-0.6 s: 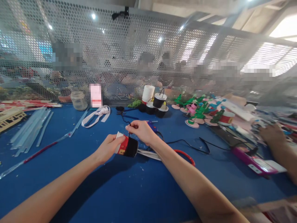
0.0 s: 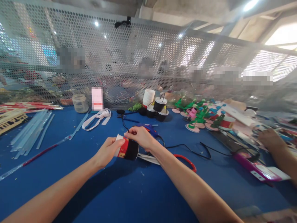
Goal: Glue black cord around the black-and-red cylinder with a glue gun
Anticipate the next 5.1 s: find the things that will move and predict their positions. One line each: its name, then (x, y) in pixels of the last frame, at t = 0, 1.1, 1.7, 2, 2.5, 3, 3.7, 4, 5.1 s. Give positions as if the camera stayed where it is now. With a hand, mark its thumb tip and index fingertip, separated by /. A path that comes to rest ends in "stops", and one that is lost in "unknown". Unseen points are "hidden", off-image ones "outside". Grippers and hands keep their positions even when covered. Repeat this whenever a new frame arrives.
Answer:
black-and-red cylinder: (127, 149) (119, 137) (119, 137) (119, 136) (118, 137) (118, 137) (118, 139) (120, 140) (120, 156)
black cord: (124, 126) (120, 122) (119, 122) (119, 122) (119, 122) (119, 122) (119, 123) (119, 124) (118, 127)
left hand: (125, 139)/(126, 148) (117, 130)/(120, 134) (117, 131)/(121, 134) (117, 131)/(120, 134) (116, 131)/(120, 134) (116, 130)/(118, 133) (116, 131)/(119, 134) (118, 132)/(120, 137) (119, 152)/(118, 160)
right hand: (123, 134)/(128, 138) (124, 138)/(123, 128) (124, 139)/(123, 128) (124, 139)/(123, 128) (124, 139)/(124, 128) (124, 140)/(123, 126) (124, 141)/(123, 128) (125, 144)/(125, 130) (121, 129)/(115, 138)

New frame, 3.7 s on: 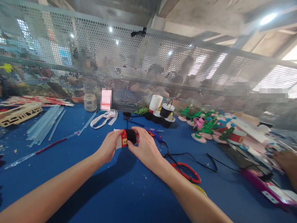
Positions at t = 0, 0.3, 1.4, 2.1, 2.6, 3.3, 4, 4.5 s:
black-and-red cylinder: (126, 138) (127, 139) (126, 154) (128, 154) (129, 156) (126, 153) (124, 152) (123, 152)
black cord: (127, 123) (128, 124) (126, 126) (125, 127) (125, 130) stops
blue glue gun: (156, 135) (156, 135) (156, 135) (156, 135) (151, 131) (161, 127) (147, 153) (146, 156)
left hand: (125, 130)/(127, 133) (127, 131)/(128, 136) (126, 151)/(124, 158) (129, 151)/(127, 160) (129, 147)/(123, 158) (125, 147)/(122, 158) (124, 144)/(121, 155) (124, 144)/(124, 154)
right hand: (131, 141)/(131, 128) (132, 143)/(132, 130) (129, 129)/(121, 137) (128, 133)/(120, 139) (149, 123)/(146, 124) (156, 135)/(156, 134) (145, 158)/(145, 156) (146, 159)/(148, 163)

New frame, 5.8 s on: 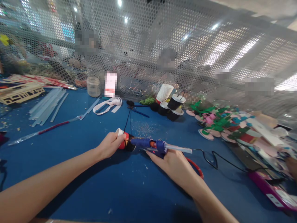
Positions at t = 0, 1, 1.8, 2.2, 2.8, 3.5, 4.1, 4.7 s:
blue glue gun: (151, 146) (150, 138) (150, 139) (153, 141) (152, 140) (150, 147) (150, 145) (151, 138)
right hand: (150, 150)/(152, 153) (149, 144)/(149, 146) (150, 145)/(150, 148) (151, 146)/(151, 150) (150, 146)/(152, 150) (151, 151)/(154, 157) (150, 150)/(153, 154) (148, 144)/(151, 149)

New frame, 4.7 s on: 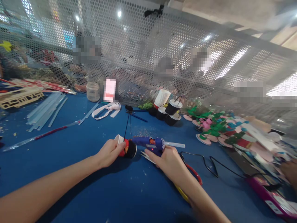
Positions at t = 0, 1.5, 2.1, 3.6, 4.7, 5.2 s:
black cord: (127, 124) (127, 124) (127, 124) (127, 124) (129, 122) (138, 125)
blue glue gun: (150, 144) (151, 136) (152, 138) (206, 102) (155, 133) (155, 133)
left hand: (126, 142)/(117, 153) (125, 143)/(123, 154) (125, 141)/(121, 154) (126, 141)/(119, 152) (126, 143)/(119, 154) (127, 142)/(123, 151)
right hand: (147, 150)/(150, 155) (151, 141)/(154, 147) (152, 143)/(155, 146) (204, 108)/(205, 114) (124, 133)/(126, 137) (135, 129)/(140, 134)

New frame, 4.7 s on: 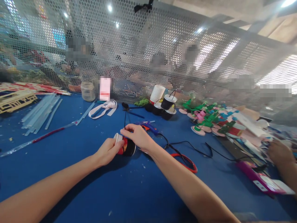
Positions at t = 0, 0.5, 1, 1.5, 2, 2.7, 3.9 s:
black-and-red cylinder: (126, 146) (126, 148) (129, 151) (128, 151) (128, 151) (125, 140) (118, 138)
black cord: (125, 120) (134, 121) (132, 123) (131, 123) (128, 122) stops
black power cable: (199, 151) (199, 151) (199, 151) (199, 151) (199, 151) (199, 151) (174, 144)
left hand: (124, 140)/(118, 151) (125, 139)/(121, 147) (127, 142)/(123, 153) (127, 144)/(121, 156) (126, 144)/(118, 155) (120, 133)/(122, 142) (118, 127)/(112, 137)
right hand: (120, 130)/(123, 134) (131, 125)/(136, 130) (131, 128)/(136, 134) (128, 131)/(134, 136) (125, 134)/(131, 139) (128, 147)/(129, 133) (174, 144)/(171, 142)

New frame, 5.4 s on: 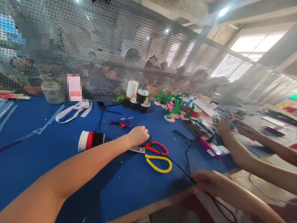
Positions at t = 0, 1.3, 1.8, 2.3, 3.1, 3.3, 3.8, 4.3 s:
black-and-red cylinder: (91, 141) (104, 150) (103, 157) (101, 153) (97, 147) stops
black cord: (100, 119) (100, 119) (91, 129) (92, 127) (92, 124) stops
blue glue gun: (123, 124) (123, 124) (123, 124) (121, 124) (116, 139) (114, 142) (112, 145) (112, 148)
black power cable: (188, 175) (172, 159) stops
left hand: (145, 137)/(144, 138) (101, 146)/(101, 150) (102, 147)/(96, 160) unknown
right hand: (198, 182)/(198, 185) (101, 152)/(100, 139) (105, 133)/(99, 136) (125, 129)/(125, 127) (114, 147)/(119, 154) (113, 148)/(118, 154) (115, 150)/(119, 155) (116, 151)/(119, 157)

